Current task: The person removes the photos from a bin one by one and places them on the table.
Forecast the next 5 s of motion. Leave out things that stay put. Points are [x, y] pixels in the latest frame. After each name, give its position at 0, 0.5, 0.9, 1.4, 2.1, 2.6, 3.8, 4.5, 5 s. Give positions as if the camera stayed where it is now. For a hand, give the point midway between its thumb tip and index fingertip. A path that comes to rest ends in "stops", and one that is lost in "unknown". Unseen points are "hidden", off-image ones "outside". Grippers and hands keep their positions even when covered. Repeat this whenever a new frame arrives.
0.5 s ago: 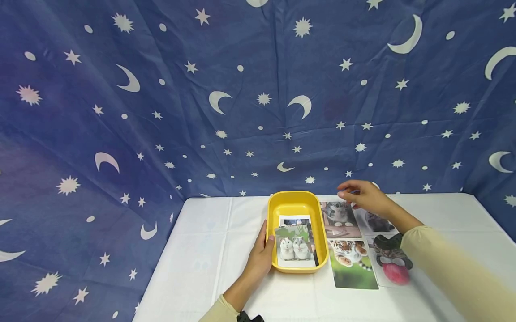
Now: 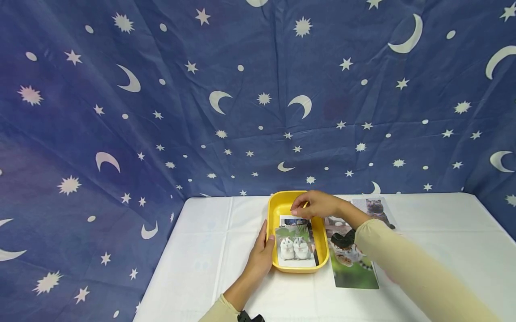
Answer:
two white kittens photo: [295, 246] [295, 247] [295, 249] [293, 250] [295, 244] [304, 233] [430, 234] [445, 262] [443, 262]
right hand: [292, 213] [282, 227] [283, 232] [285, 232] [292, 229] [303, 217] [428, 214] [437, 243] [437, 243]

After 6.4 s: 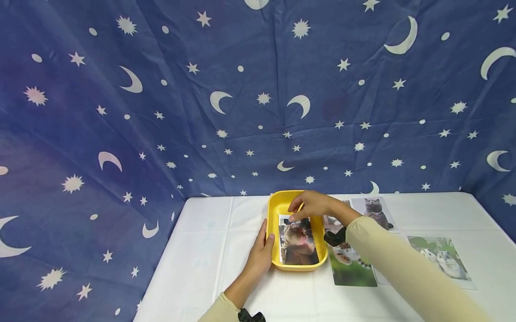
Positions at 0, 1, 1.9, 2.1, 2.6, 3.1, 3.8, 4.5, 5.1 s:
brown animal photo: [299, 241] [296, 243] [297, 229] [313, 219] [365, 209] [407, 202] [414, 211] stops
right hand: [289, 217] [286, 229] [300, 214] [314, 200] [370, 190] [409, 183] [415, 194] [409, 183] [309, 191]

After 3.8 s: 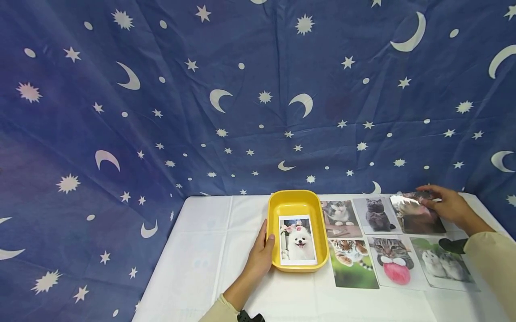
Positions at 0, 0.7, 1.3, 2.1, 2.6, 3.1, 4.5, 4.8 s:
white dog photo: [298, 240] [298, 240] [298, 240] [296, 243] [296, 241] [295, 240] [476, 220] [483, 230]
right hand: [417, 195] [412, 183] [310, 191] [286, 223] [290, 221] [292, 222] [467, 195] [476, 208]

